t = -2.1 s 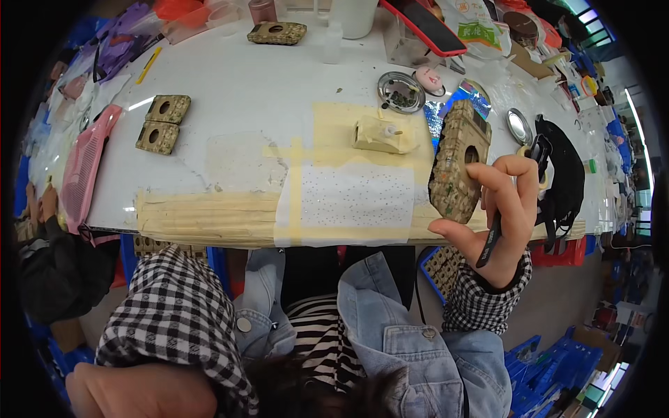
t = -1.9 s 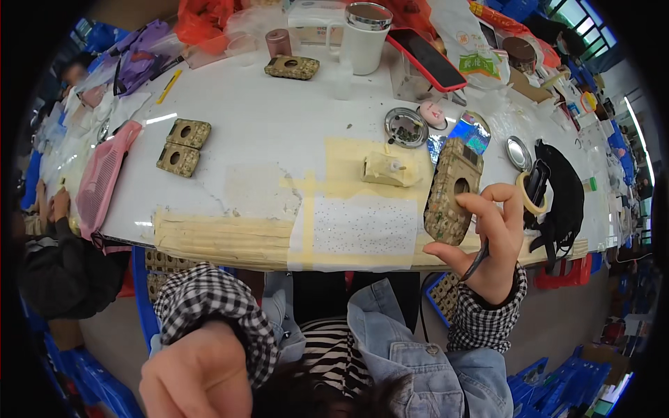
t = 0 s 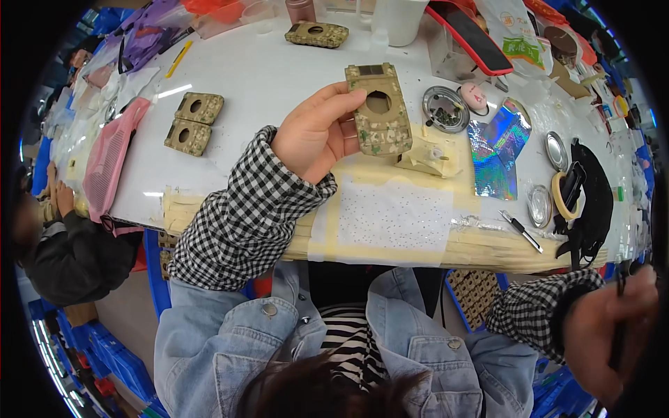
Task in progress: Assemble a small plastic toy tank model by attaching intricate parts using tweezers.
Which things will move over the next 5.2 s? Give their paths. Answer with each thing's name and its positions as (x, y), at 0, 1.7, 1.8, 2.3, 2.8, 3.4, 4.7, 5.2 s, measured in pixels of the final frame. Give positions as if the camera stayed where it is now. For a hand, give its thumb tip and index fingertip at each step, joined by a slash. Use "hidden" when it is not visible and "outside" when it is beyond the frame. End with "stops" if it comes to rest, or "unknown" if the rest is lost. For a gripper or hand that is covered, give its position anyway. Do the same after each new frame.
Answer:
camouflage toy tank hull: (378, 110) (373, 115) (373, 115) (373, 116) hidden hidden (403, 120) (407, 126)
black tweezers: (619, 319) (480, 201) (480, 201) (480, 201) (481, 200) (481, 200) (502, 121) (477, 111)

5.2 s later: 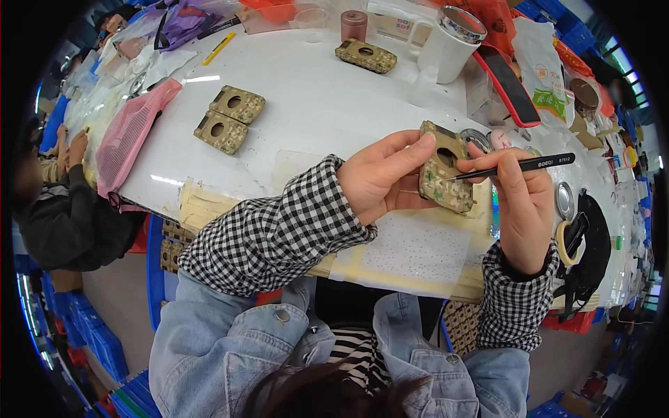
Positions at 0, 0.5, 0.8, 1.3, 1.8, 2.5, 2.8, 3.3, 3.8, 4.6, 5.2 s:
black tweezers: (514, 167) (509, 166) (509, 166) (510, 167) (510, 169) (511, 171) (520, 185) (511, 185) (510, 184) hidden hidden
right hand: (508, 154)/(473, 162) (505, 152)/(470, 162) (506, 152)/(471, 161) (504, 154)/(471, 162) (505, 155)/(471, 161) (508, 159)/(477, 159) (511, 175)/(486, 166) (498, 175)/(477, 166) (497, 174)/(475, 166) unknown

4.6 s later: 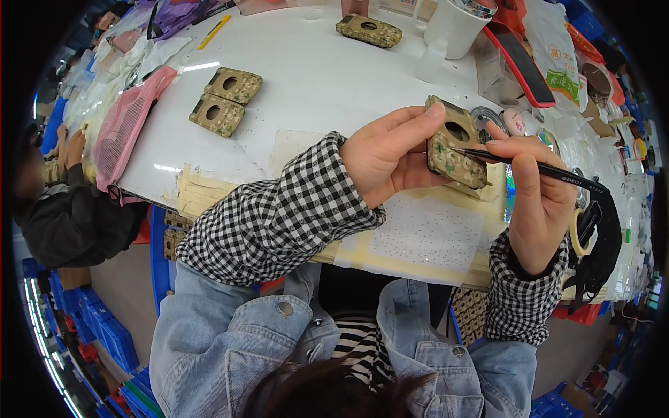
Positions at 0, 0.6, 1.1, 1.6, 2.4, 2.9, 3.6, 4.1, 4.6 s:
camouflage toy tank hull: (457, 142) (457, 142) (458, 142) (457, 143) (456, 142) (456, 142) (451, 137) (446, 133) (392, 120)
black tweezers: hidden hidden (532, 168) (529, 166) (529, 166) (545, 156) hidden hidden (628, 342)

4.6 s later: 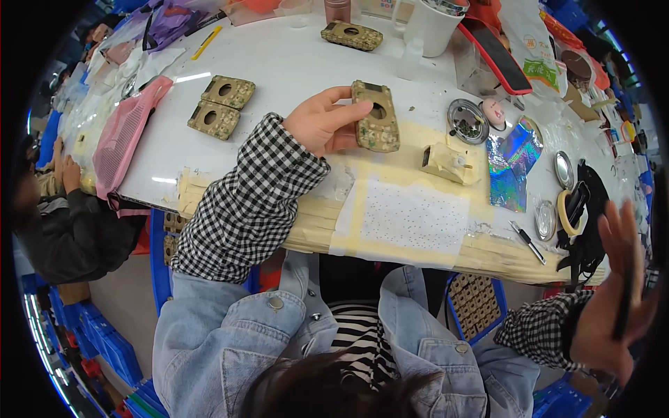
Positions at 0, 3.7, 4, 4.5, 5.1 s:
camouflage toy tank hull: (375, 116) (363, 123) (363, 123) (354, 87) (383, 70)
black tweezers: (625, 289) (511, 242) (494, 227) (524, 231) (559, 195)
left hand: (368, 102)/(368, 98) (113, 234)/(130, 147) (353, 94)/(320, 72) (376, 78)/(336, 54) (400, 47)/(399, 58)
right hand: (623, 354)/(642, 251) (589, 378)/(608, 322) (505, 227)/(508, 209) (520, 226)/(525, 221) (608, 213)/(538, 152)

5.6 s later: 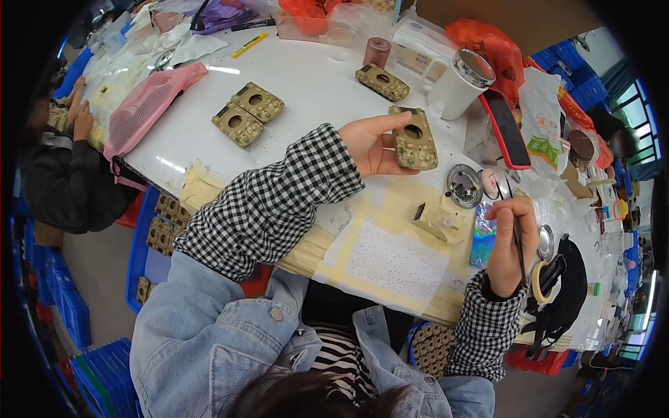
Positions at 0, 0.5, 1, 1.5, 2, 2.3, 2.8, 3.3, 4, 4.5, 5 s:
camouflage toy tank hull: (413, 138) (420, 142) (412, 147) (417, 161) (426, 186) (428, 191) (428, 188) (427, 185) (425, 168) stops
black tweezers: (515, 228) (506, 230) (486, 247) (480, 248) (505, 228) (494, 225) (490, 225) (512, 243) (479, 284) (444, 266) (440, 266)
thin glue applicator needle: (453, 228) (453, 228) (453, 228) (456, 225) (466, 205) (459, 200) (457, 200) (483, 217) (452, 225) stops
left hand: (409, 114)/(422, 128) (401, 113)/(424, 123) (393, 122)/(416, 133) (401, 136)/(420, 144) (414, 153)/(432, 163) (417, 158)/(434, 167) unknown
right hand: (500, 210)/(498, 208) (493, 214)/(494, 211) (468, 231)/(477, 218) (462, 234)/(471, 223) (485, 209)/(485, 198) (478, 203)/(474, 195) (473, 203)/(470, 195) (498, 216)/(495, 212) (471, 300)/(497, 254) (417, 268)/(419, 264) (414, 266)/(417, 265)

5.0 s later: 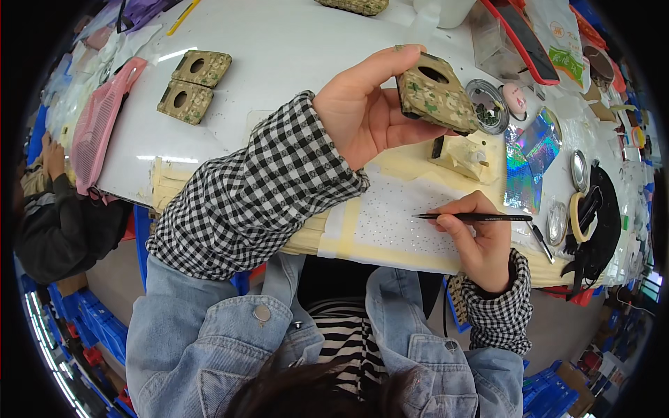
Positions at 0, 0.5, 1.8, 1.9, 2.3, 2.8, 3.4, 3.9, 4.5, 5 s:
camouflage toy tank hull: (437, 92) (438, 93) (438, 92) (438, 92) (434, 92) (435, 100) (439, 107) stops
black tweezers: (474, 217) (474, 217) (474, 216) (474, 216) (510, 217) (573, 166) (556, 151) (555, 153) (555, 155) hidden
right hand: (441, 219)/(444, 216) (441, 219)/(444, 216) (441, 218)/(445, 216) (442, 218)/(444, 217) (483, 215)/(484, 210) (541, 152)/(537, 145) (508, 135)/(512, 127) unknown

